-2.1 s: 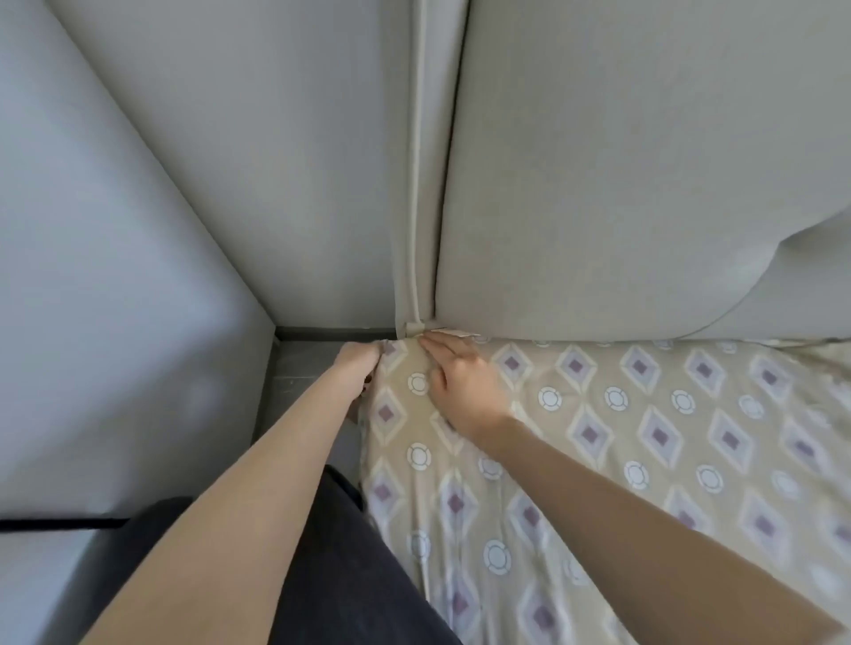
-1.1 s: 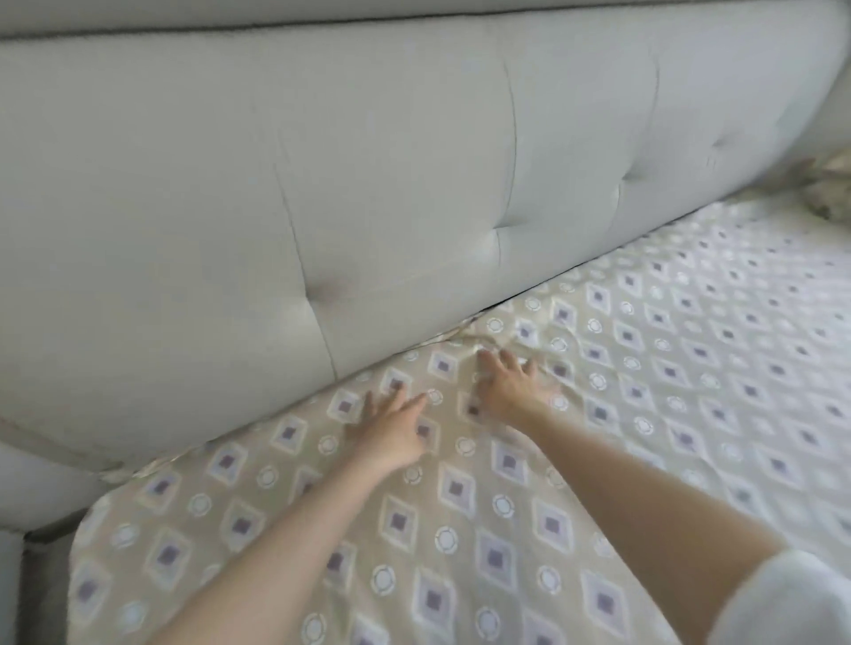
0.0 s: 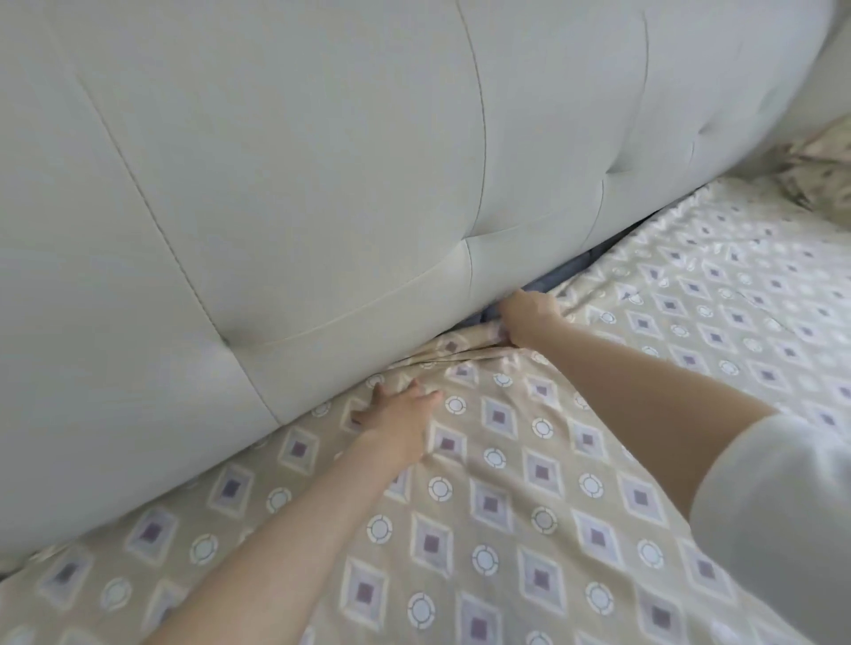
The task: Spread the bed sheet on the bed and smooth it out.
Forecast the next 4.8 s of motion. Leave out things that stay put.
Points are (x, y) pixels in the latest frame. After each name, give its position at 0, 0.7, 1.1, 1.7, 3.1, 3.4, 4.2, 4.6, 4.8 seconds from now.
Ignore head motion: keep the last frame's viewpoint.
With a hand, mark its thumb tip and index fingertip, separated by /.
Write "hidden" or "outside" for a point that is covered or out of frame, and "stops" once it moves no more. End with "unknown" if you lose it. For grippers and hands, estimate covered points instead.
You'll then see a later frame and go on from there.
beige diamond-patterned bed sheet: (532, 479) (516, 472) (514, 474) (520, 470) (534, 469) (540, 456) (466, 520) (435, 515) (389, 546)
left hand: (415, 437)/(439, 385) (447, 378)/(434, 339) (452, 372)/(423, 336) (432, 386)/(420, 349) (429, 395)/(412, 345) (431, 377)/(422, 355) (347, 419)/(339, 380) (221, 491)/(219, 447) (143, 536)/(147, 486)
right hand: (512, 319)/(509, 310) (478, 323)/(507, 306) (475, 326)/(490, 299) (460, 334)/(463, 315) (515, 318)/(538, 291) (519, 299)/(534, 287) (426, 369)/(430, 336) (253, 480)/(253, 430) (182, 522)/(185, 468)

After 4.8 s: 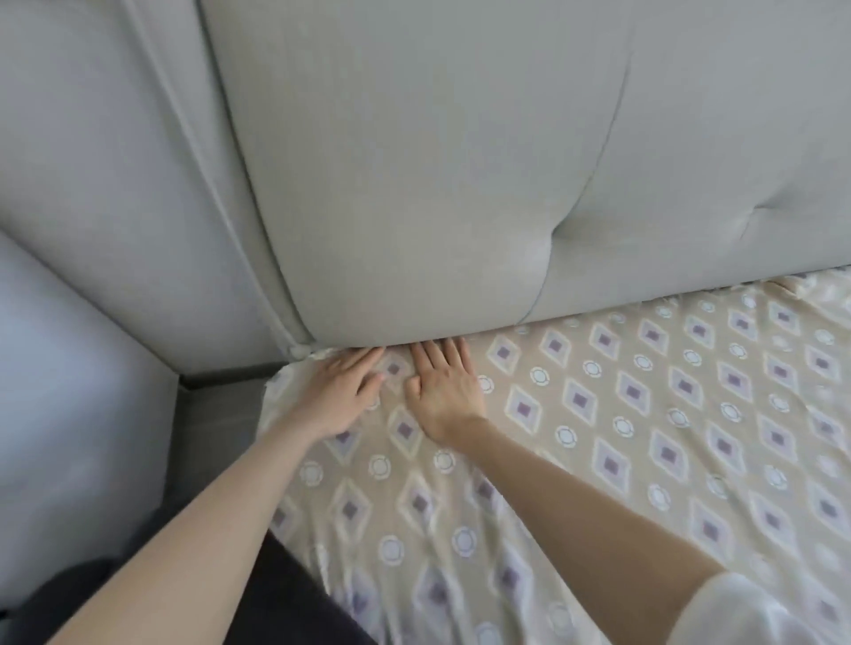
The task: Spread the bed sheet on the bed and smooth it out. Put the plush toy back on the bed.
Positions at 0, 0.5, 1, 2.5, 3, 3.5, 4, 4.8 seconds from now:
beige diamond-patterned bed sheet: (572, 452) (527, 444) (536, 449) outside stops
left hand: (384, 370)/(385, 337) (340, 382)/(331, 343) (333, 374)/(336, 347) unknown
right hand: (412, 371)/(413, 335) (378, 376)/(372, 342) (377, 378)/(371, 343) unknown

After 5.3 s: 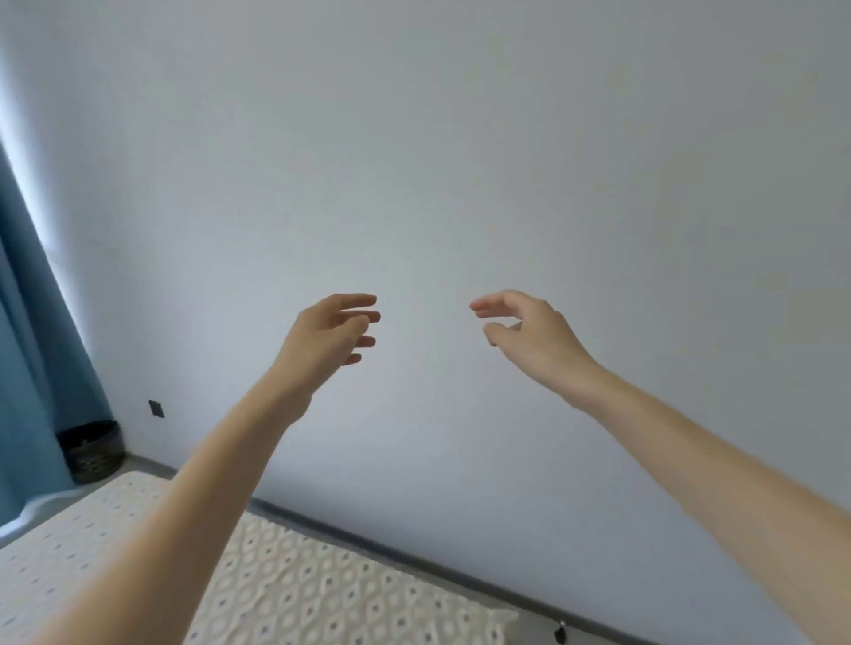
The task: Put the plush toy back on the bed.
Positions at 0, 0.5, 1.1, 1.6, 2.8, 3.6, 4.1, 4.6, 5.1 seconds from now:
left hand: (359, 316)/(377, 294) (445, 303)/(453, 288) (417, 290)/(419, 281) (359, 306)/(357, 298) (71, 298)/(65, 297) outside outside outside outside
right hand: (488, 322)/(468, 304) (535, 306)/(522, 292) (471, 287)/(461, 278) (403, 290)/(393, 283) (110, 291)/(98, 288) outside outside outside outside

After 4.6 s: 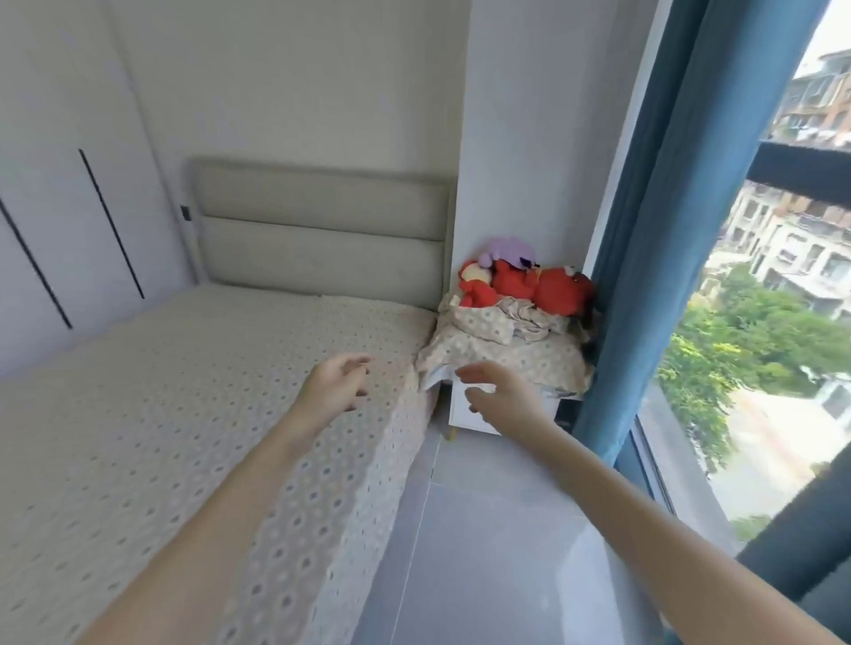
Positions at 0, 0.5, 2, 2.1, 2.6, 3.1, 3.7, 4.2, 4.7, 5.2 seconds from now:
beige diamond-patterned bed sheet: (186, 432) (186, 432) (186, 432) (186, 432) (341, 308) (339, 316) (339, 313) (354, 321) (358, 323) (359, 327)
left hand: (358, 363)/(372, 357) (384, 276)/(392, 270) (392, 277)/(394, 279) (388, 285)/(391, 286) (367, 314)/(369, 310) (364, 324)/(366, 310) (363, 323)/(366, 310) (362, 305)/(360, 305) stops
right hand: (473, 389)/(453, 371) (445, 288)/(433, 282) (421, 283)/(418, 284) (418, 289)/(416, 290) (395, 302)/(396, 298) (387, 304)/(389, 305) (384, 302)/(383, 302) (386, 310)/(387, 301) (388, 310)/(390, 306) (386, 308)/(388, 309)

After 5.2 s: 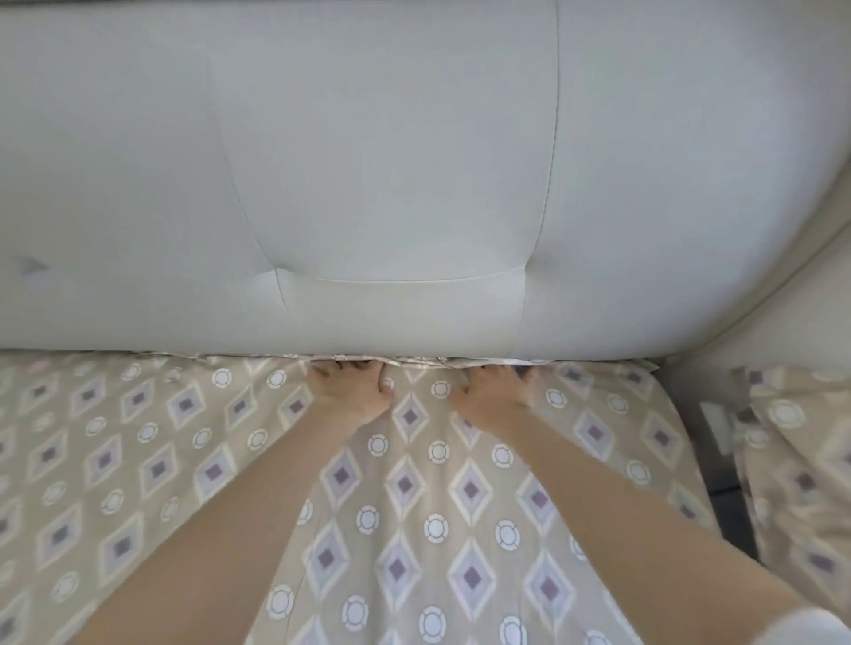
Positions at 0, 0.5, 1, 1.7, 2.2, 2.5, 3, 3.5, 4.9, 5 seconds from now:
beige diamond-patterned bed sheet: (379, 499) (402, 519) (406, 503) (317, 529) (304, 501) (331, 494) (382, 507) (431, 508) (498, 566) (498, 566)
left hand: (377, 380)/(371, 358) (402, 406)/(421, 351) (410, 407)/(429, 345) (306, 406)/(272, 368) (315, 405)/(292, 345) (323, 392)/(292, 340) (378, 378)/(381, 344) (388, 399)/(382, 351) (561, 399)/(578, 350) (625, 383)/(643, 327)
right hand: (462, 381)/(460, 367) (499, 424)/(511, 365) (491, 381)/(493, 364) (425, 426)/(410, 375) (377, 411)/(367, 354) (360, 399)/(365, 346) (475, 400)/(497, 351) (495, 383)/(493, 347) (741, 433)/(702, 400) outside/(799, 379)

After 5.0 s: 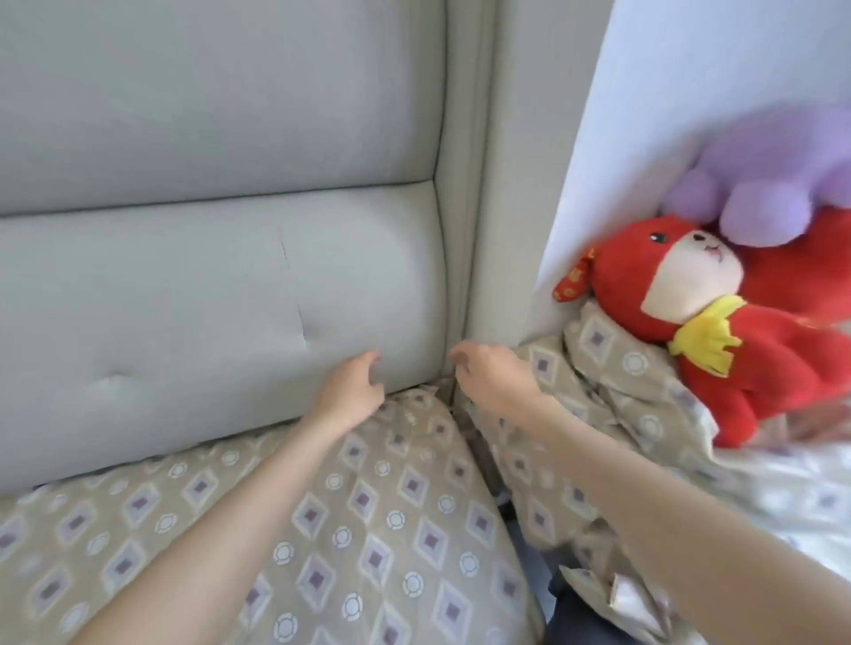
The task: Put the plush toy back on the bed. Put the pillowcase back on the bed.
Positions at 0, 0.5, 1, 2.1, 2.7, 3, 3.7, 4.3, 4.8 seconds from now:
red dog plush with yellow scarf: (711, 326) (711, 326) (733, 311) (845, 169) hidden hidden hidden hidden hidden
purple plush toy: (774, 166) (774, 166) (748, 173) outside hidden hidden hidden hidden hidden
large red cow plush with black horns: (804, 273) (804, 273) (804, 273) outside (533, 277) outside outside outside outside
left hand: (371, 381)/(380, 349) (593, 270)/(576, 237) (741, 269)/(622, 231) (824, 85)/(662, 46) outside unknown
right hand: (464, 362)/(448, 352) (736, 223)/(713, 188) outside outside unknown

